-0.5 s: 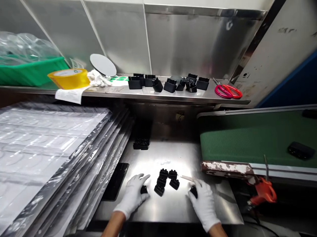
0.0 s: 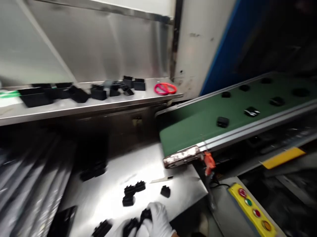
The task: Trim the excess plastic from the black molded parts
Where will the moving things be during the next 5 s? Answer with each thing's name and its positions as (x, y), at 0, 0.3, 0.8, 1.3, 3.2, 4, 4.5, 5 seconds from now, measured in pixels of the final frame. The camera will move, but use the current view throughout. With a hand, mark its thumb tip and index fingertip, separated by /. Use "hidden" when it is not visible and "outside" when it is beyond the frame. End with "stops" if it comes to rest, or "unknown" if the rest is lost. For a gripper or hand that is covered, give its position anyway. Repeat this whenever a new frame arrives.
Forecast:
black molded part: (102, 228) hidden hidden hidden hidden outside outside outside
black molded part: (165, 192) hidden hidden hidden (162, 195) (154, 236) outside outside
black molded part: (130, 227) (219, 216) outside outside hidden hidden hidden hidden
black molded part: (146, 215) (228, 221) outside hidden hidden hidden hidden hidden

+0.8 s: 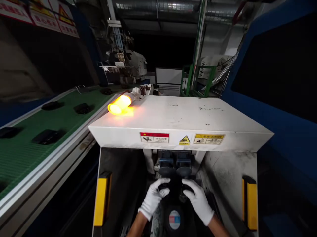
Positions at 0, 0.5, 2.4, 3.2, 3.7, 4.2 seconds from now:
right hand: (187, 190)/(182, 181) (160, 176)/(161, 179) unknown

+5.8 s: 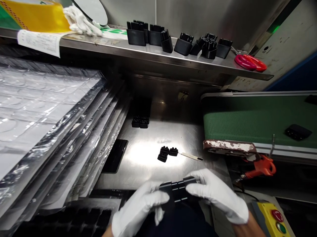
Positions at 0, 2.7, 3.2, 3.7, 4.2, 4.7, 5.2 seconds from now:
orange air blow gun: (263, 167) hidden hidden outside outside outside outside
black molded part: (168, 194) outside outside outside outside outside outside
black molded part: (187, 189) outside outside outside outside outside outside
left hand: (170, 197)/(169, 208) outside outside unknown

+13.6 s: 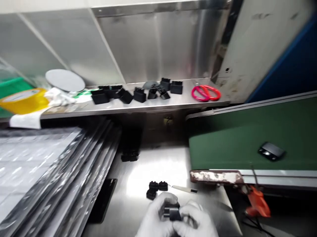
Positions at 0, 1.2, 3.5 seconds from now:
small trimming knife: (184, 190) (184, 190) outside
black molded part: (172, 212) outside outside

